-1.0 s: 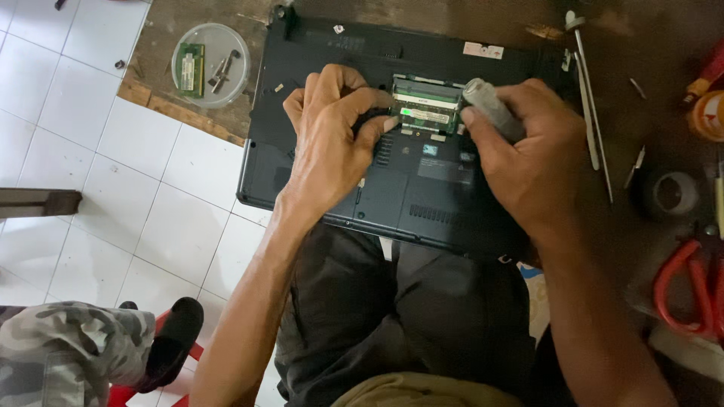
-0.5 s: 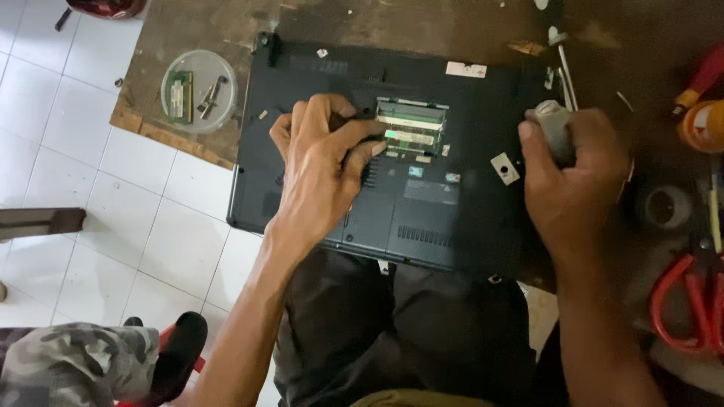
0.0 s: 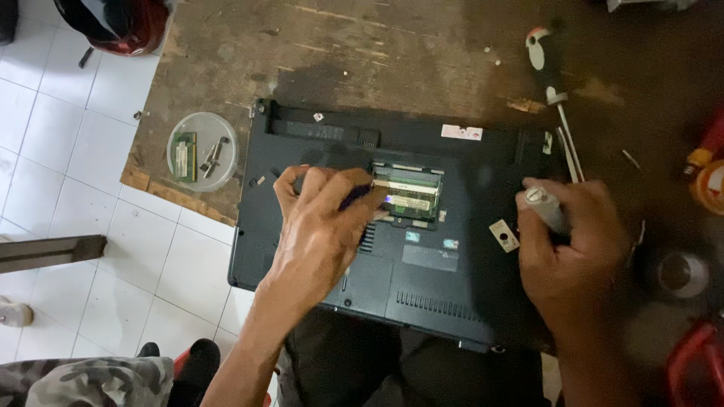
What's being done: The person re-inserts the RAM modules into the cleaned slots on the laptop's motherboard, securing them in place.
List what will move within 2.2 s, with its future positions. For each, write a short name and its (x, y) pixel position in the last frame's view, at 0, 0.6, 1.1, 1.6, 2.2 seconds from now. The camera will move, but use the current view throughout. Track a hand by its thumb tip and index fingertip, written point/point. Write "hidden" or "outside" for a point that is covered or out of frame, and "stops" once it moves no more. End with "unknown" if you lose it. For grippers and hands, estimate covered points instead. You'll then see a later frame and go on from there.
left hand: (372, 211)/(384, 197) (378, 205)/(390, 189) (385, 211)/(383, 217) (384, 217)/(378, 221) (370, 215)/(368, 214)

